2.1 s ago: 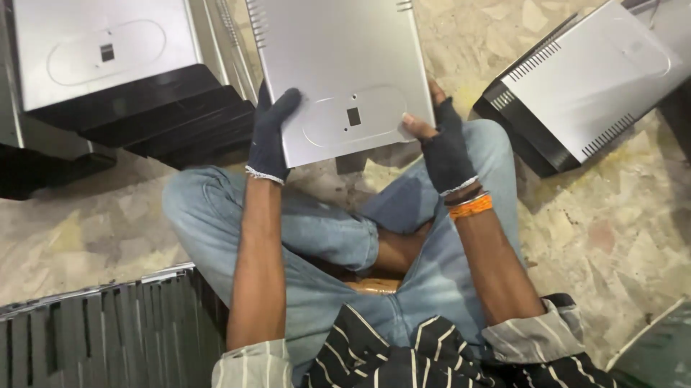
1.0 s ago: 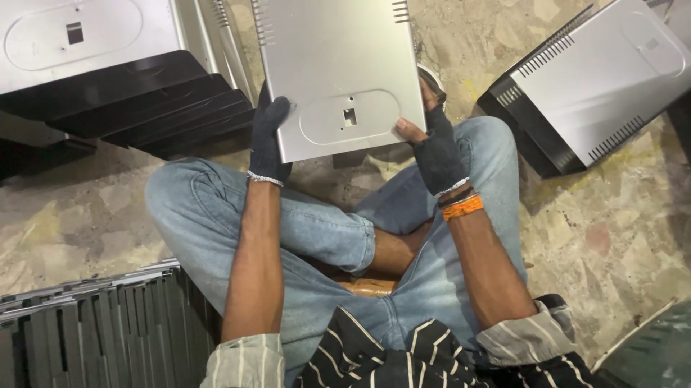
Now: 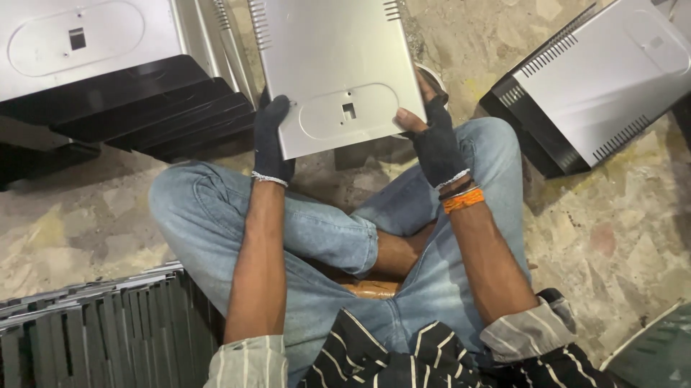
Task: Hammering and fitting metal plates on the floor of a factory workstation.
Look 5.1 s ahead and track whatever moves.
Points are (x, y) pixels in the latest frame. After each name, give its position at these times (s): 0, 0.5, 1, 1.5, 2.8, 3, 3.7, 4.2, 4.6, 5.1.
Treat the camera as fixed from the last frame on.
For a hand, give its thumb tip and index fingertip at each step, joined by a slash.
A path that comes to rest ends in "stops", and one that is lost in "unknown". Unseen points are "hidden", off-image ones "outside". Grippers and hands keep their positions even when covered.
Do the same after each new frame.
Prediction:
wooden-handled hammer: hidden hidden hidden hidden (433, 118) (401, 124) (512, 71) (421, 116) (424, 100) (416, 110)
left hand: (283, 103)/(283, 83) (285, 102)/(280, 81) (286, 98)/(282, 76) (290, 99)/(287, 75) (301, 101)/(296, 76) (301, 99)/(295, 76) (303, 102)/(297, 81) (302, 104)/(294, 79) (302, 102)/(297, 80) (304, 98)/(299, 75)
right hand: (400, 115)/(412, 73) (401, 112)/(412, 71) (404, 110)/(412, 71) (442, 65)/(447, 62) (406, 153)/(426, 144) (394, 152)/(415, 142) (421, 105)/(454, 85) (400, 153)/(428, 145) (410, 136)/(439, 127) (400, 130)/(425, 123)

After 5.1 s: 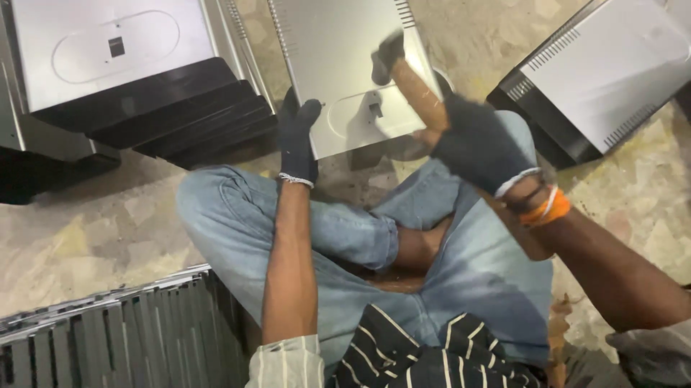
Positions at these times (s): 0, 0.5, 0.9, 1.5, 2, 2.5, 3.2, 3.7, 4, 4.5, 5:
silver vented metal cover: (354, 59) (349, 65) (346, 65) (348, 68) (353, 67) (380, 38) (182, 62) (136, 27) (108, 26) (102, 18) (108, 7)
wooden-handled hammer: (430, 113) (438, 102) (473, 72) (430, 76) (416, 74) stops
left hand: (316, 105)/(310, 82) (313, 109)/(305, 85) (310, 113)/(304, 89) (308, 118)/(302, 96) (309, 118)/(306, 100) (330, 95)/(312, 60) (284, 71)/(304, 45) (264, 138)/(269, 121) (185, 135)/(193, 124) (117, 97)/(137, 96) (57, 94)/outside
right hand: (416, 134)/(439, 126) (413, 143)/(432, 135) (442, 63)/(457, 62) (430, 93)/(430, 82) (428, 96)/(425, 105) (461, 95)/(462, 66) (235, 167)/(194, 153) (180, 123)/(157, 118) (156, 104)/(140, 97) (163, 93)/(141, 68) (178, 95)/(158, 63)

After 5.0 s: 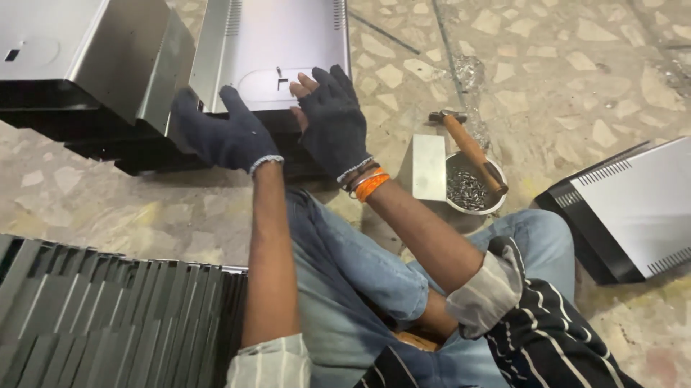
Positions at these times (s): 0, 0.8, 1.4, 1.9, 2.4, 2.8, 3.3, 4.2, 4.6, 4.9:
silver vented metal cover: (281, 45) (276, 55) (254, 64) stops
left hand: (221, 90)/(180, 96) (199, 89)/(192, 94) (405, 149)/(407, 139) (397, 167)/(400, 166) (405, 171)/(402, 168) stops
right hand: (296, 109)/(294, 84) (324, 114)/(357, 65) (450, 160)/(455, 162) (450, 187)/(465, 177) (460, 180)/(461, 181) (461, 177)/(464, 179) (458, 185)/(457, 180) (457, 181)/(462, 179) (475, 158)/(471, 166) (470, 151)/(464, 153)

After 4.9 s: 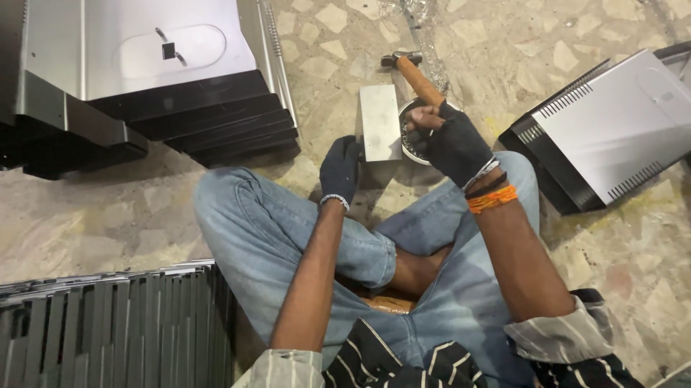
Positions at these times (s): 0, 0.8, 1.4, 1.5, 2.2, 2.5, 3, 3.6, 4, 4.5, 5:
silver vented metal cover: (621, 125) (621, 125) (621, 125) (621, 125) (621, 125) (621, 125) (621, 125) (662, 121) (638, 137) (622, 155) (637, 149)
small metal pin: (408, 126) (375, 148) stops
left hand: (355, 144)/(353, 140) (357, 146)/(353, 140) (356, 145)/(352, 140) (356, 146)/(352, 140) (358, 145)/(355, 140) (358, 145)/(354, 139) (328, 129)/(331, 121) (597, 157)/(596, 143) (594, 162)/(588, 163) (576, 184)/(568, 185) (597, 194)/(566, 185)
right hand: (421, 113)/(416, 115) (380, 150)/(382, 145) (403, 149)/(392, 128) (410, 149)/(398, 127) (395, 119)/(401, 115) (393, 125)/(391, 121) (416, 124)/(417, 113) (603, 182)/(634, 159) (625, 189)/(629, 183) (621, 203)/(654, 200) (620, 205)/(622, 202)

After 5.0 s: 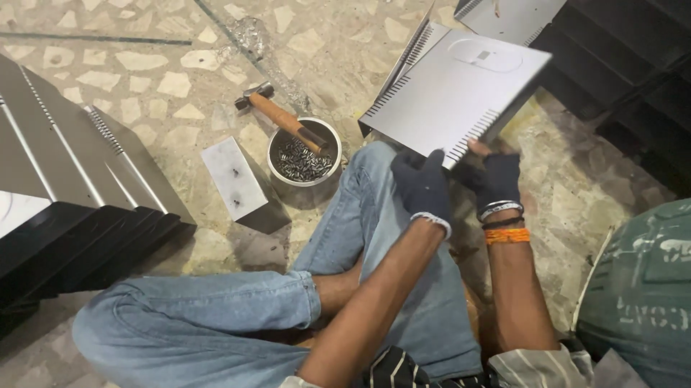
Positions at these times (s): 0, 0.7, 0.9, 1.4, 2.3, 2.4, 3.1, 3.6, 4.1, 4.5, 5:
silver vented metal cover: (458, 95) (415, 50) (419, 65) (188, 87) (191, 147) (192, 148) (195, 152) (196, 153) (194, 153) (196, 150) (199, 149)
left hand: (438, 152)/(417, 153) (352, 92)/(351, 81) (351, 66)/(326, 62) (251, 149)/(214, 141) (176, 202)/(175, 186) (179, 202)/(175, 185) (180, 202)/(177, 187) (179, 203)/(177, 187) (177, 203)/(174, 186) (182, 201)/(180, 188) (186, 200)/(182, 187)
right hand: (468, 148)/(471, 144) (550, 82)/(556, 68) (495, 74)/(463, 64) (343, 107)/(325, 98) (296, 175)/(291, 150) (298, 180)/(293, 155) (301, 178)/(295, 153) (303, 174)/(297, 152) stops

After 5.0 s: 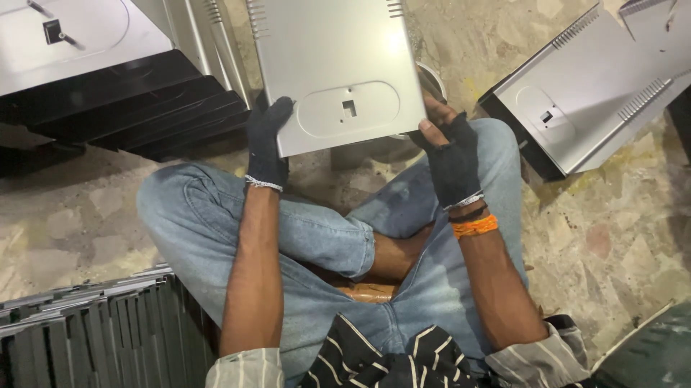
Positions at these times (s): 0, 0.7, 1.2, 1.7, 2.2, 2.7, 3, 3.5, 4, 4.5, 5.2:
wooden-handled hammer: hidden hidden (479, 27) (413, 123) (401, 136) (392, 167) (525, 83) (461, 117) (403, 172) (414, 137) (457, 97)
left hand: (284, 105)/(282, 90) (287, 106)/(286, 93) (288, 104)/(286, 88) (290, 104)/(287, 88) (294, 105)/(291, 89) (294, 106)/(291, 91) (295, 105)/(293, 89) (292, 104)/(291, 91) (300, 105)/(297, 90) stops
right hand: (424, 123)/(425, 99) (411, 66)/(420, 59) (463, 72)/(469, 45) (393, 156)/(411, 140) (382, 160)/(398, 147) (378, 187)/(394, 170) (425, 136)/(445, 119) (440, 125)/(443, 118) (394, 190)/(404, 182) (397, 160)/(421, 149) (434, 117)/(470, 95)

